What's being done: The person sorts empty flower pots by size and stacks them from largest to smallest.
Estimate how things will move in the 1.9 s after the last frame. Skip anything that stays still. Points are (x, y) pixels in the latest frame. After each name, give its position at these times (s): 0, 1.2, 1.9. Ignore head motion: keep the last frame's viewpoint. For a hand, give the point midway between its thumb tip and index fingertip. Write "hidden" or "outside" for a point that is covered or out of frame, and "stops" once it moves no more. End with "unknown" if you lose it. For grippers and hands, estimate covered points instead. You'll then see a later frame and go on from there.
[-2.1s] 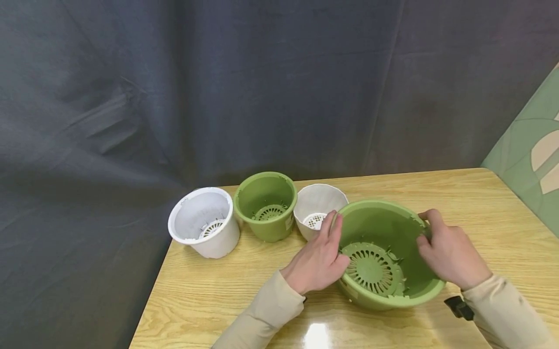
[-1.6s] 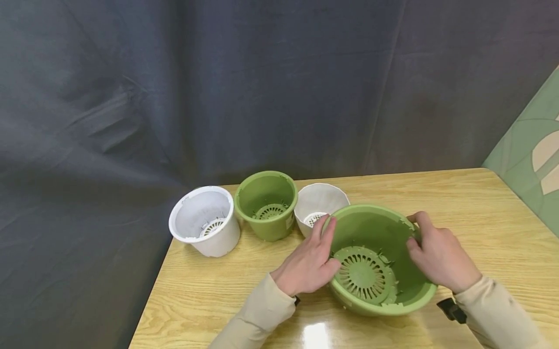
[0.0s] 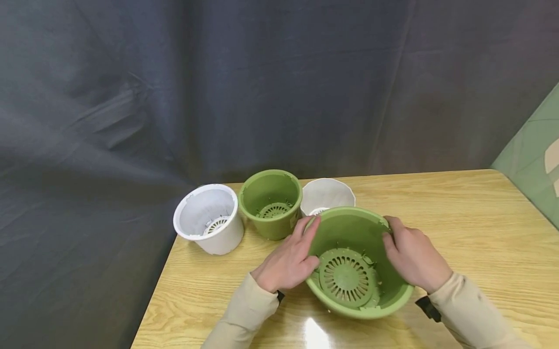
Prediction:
left hand: (324, 235) (318, 232) (314, 228)
right hand: (391, 225) (383, 217) (383, 216)

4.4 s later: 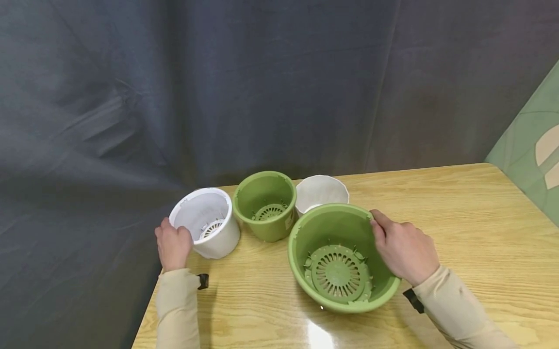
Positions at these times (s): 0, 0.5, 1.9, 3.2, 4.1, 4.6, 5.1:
white flower pot with wide rim: (204, 223) (204, 223) (201, 224) (196, 213) (194, 213) (194, 212) (202, 213)
left hand: (176, 224) (174, 225) (179, 230) (167, 216) (158, 212) (157, 212) (163, 210)

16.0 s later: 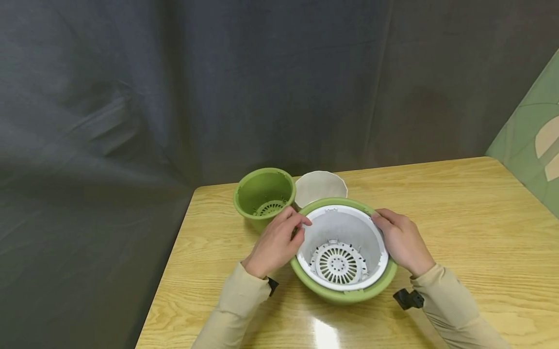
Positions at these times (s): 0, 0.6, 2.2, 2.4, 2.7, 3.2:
left hand: (313, 227) (310, 226) (273, 209) (264, 206) (252, 202) (242, 205)

